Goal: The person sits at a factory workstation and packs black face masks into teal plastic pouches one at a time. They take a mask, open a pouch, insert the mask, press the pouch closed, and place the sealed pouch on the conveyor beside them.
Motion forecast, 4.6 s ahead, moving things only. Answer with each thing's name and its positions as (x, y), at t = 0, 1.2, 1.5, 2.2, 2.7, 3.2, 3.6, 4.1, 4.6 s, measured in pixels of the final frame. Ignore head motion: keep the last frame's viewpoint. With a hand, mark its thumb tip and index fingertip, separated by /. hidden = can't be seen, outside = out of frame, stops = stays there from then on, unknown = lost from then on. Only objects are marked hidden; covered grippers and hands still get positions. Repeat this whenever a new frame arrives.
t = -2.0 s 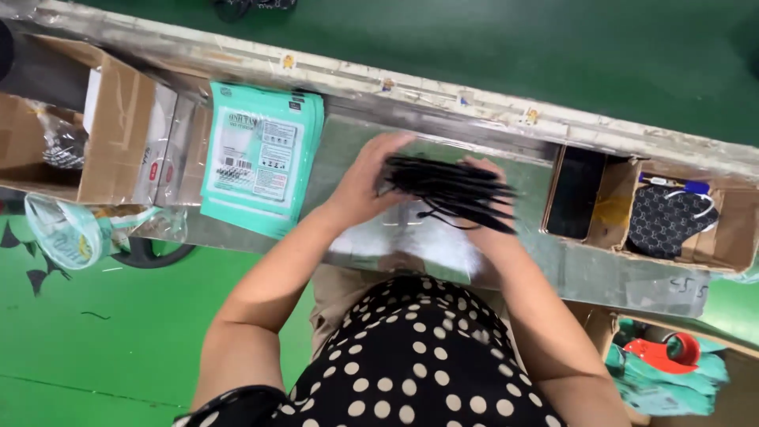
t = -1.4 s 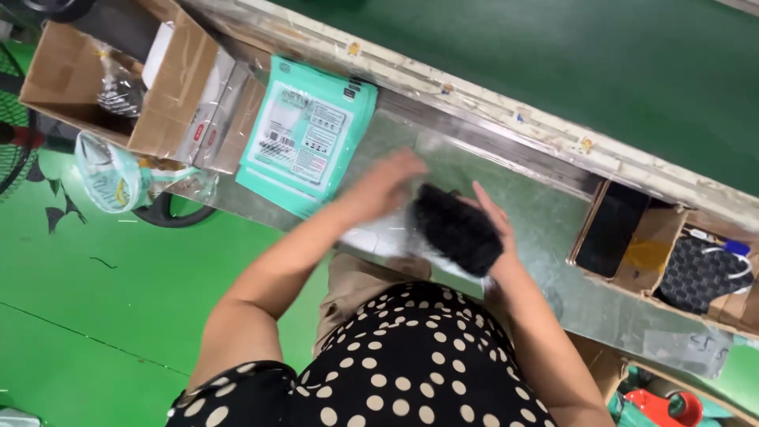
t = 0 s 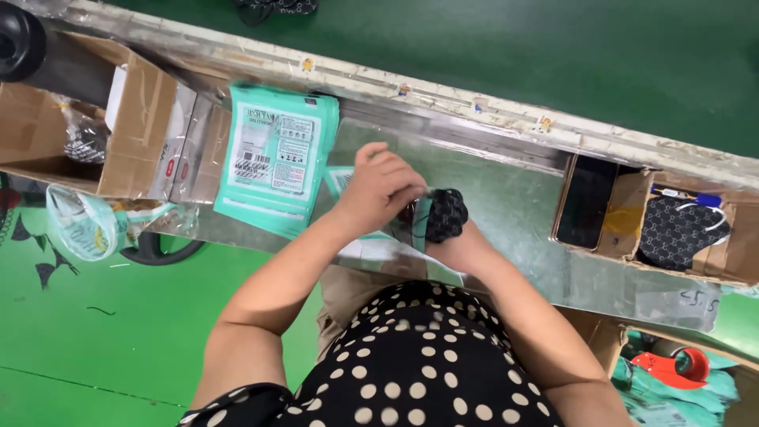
stack of black patterned masks: (439, 216) (412, 230) (415, 218) hidden hidden hidden hidden hidden hidden
teal plastic pouch: (377, 216) (420, 223) (423, 213) outside hidden hidden hidden hidden hidden
stack of black patterned masks: (277, 8) (277, 8) (277, 8) outside (466, 188) (424, 201) (448, 207) (431, 217) (465, 175)
teal plastic pouch: (277, 157) (277, 157) (277, 157) (277, 157) (277, 157) (277, 157) (277, 157) (271, 156) (361, 182)
left hand: (418, 189)/(418, 183) (419, 213)/(415, 198) (402, 186)/(400, 173) (397, 37)/outside (423, 198)/(451, 188) (412, 234)/(408, 158) (311, 141)/(311, 124) (295, 123)/(281, 117) (389, 220)/(400, 214)
right hand: (420, 233)/(418, 217) (442, 217)/(443, 209) (481, 201)/(479, 200) (447, 202)/(450, 189) (463, 199)/(491, 169) (426, 225)/(480, 169) (445, 216)/(438, 197) (446, 215)/(454, 181) (447, 199)/(451, 186)

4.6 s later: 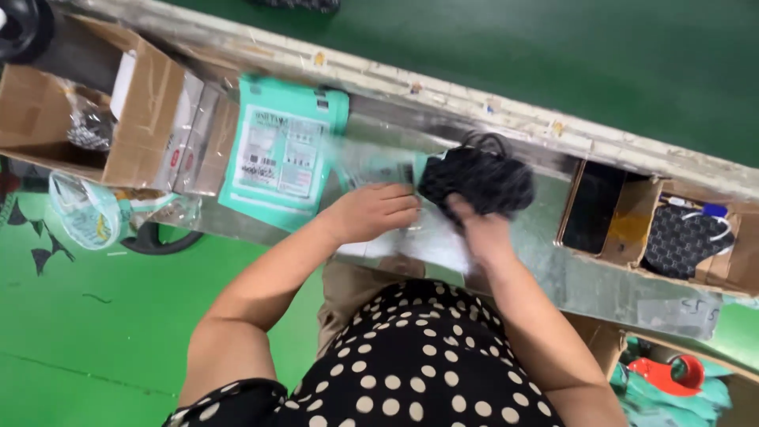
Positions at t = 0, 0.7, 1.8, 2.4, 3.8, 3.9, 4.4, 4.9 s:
stack of black patterned masks: (477, 181) (410, 235) (407, 222) outside hidden hidden hidden hidden
teal plastic pouch: (377, 184) (392, 219) (418, 220) outside hidden hidden hidden hidden
stack of black patterned masks: (299, 5) (299, 5) (299, 5) outside (446, 207) (434, 223) (446, 216) (458, 214)
teal plastic pouch: (282, 149) (282, 149) (282, 149) (282, 149) (282, 149) (282, 149) (259, 159) (354, 169)
left hand: (398, 222)/(409, 217) (428, 198)/(431, 195) (416, 200)/(410, 190) (345, 11)/outside (416, 230)/(429, 161) (414, 214)/(431, 168) (292, 118)/(276, 97) (378, 184)/(384, 176)
right hand: (455, 204)/(460, 192) (417, 239)/(411, 221) (447, 220)/(449, 215) (468, 193)/(472, 176) (432, 238)/(440, 196) (437, 234)/(450, 195) (449, 227)/(447, 211) (440, 235)/(445, 192)

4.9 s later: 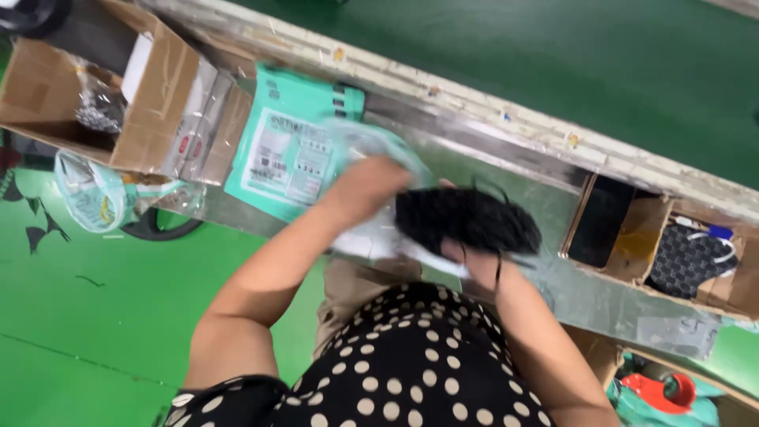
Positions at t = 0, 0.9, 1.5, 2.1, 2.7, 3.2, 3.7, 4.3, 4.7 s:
stack of black patterned masks: (466, 222) (421, 240) (422, 257) (421, 241) outside outside hidden hidden hidden
teal plastic pouch: (370, 172) (408, 221) (430, 248) (431, 235) outside outside outside outside hidden
stack of black patterned masks: outside outside outside outside outside outside (483, 178) (461, 229) (446, 238)
left hand: (386, 187)/(393, 179) (439, 204)/(437, 203) (444, 225)/(444, 216) (432, 220)/(429, 212) (345, 39)/outside (336, 4)/outside (443, 228)/(457, 195) (429, 225)/(448, 169) (428, 224)/(443, 193)
right hand: (446, 242)/(453, 199) (432, 252)/(426, 233) (453, 239)/(471, 207) (455, 233)/(460, 230) (512, 195)/(519, 184) (465, 210)/(471, 197) (469, 207)/(493, 176) (457, 234)/(466, 195) (450, 233)/(452, 208)

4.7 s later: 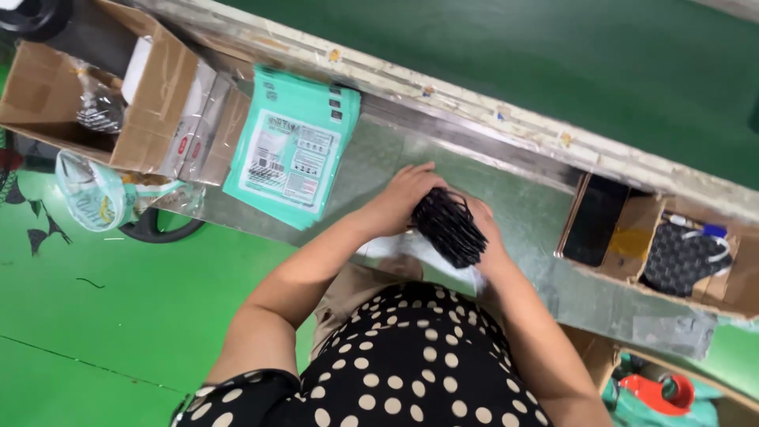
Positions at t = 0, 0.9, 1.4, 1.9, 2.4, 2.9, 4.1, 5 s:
stack of black patterned masks: (449, 227) (459, 218) (467, 227) (468, 223) (423, 249) (401, 268) hidden outside
teal plastic pouch: (293, 146) (288, 147) (348, 159) (389, 208) (395, 238) (410, 257) hidden outside
stack of black patterned masks: outside outside outside outside outside outside outside (452, 68)
left hand: (429, 215)/(445, 184) (304, 121)/(291, 107) (372, 170)/(374, 162) (432, 217)/(432, 195) (433, 218)/(442, 215) (431, 230)/(429, 219) (392, 105)/(375, 65) (405, 117)/(416, 110)
right hand: (451, 224)/(453, 199) (460, 219)/(469, 199) (458, 217)/(464, 202) (435, 237)/(432, 227) (424, 253)/(418, 236) (441, 241)/(449, 216) (460, 215)/(463, 207) (468, 200)/(510, 174)

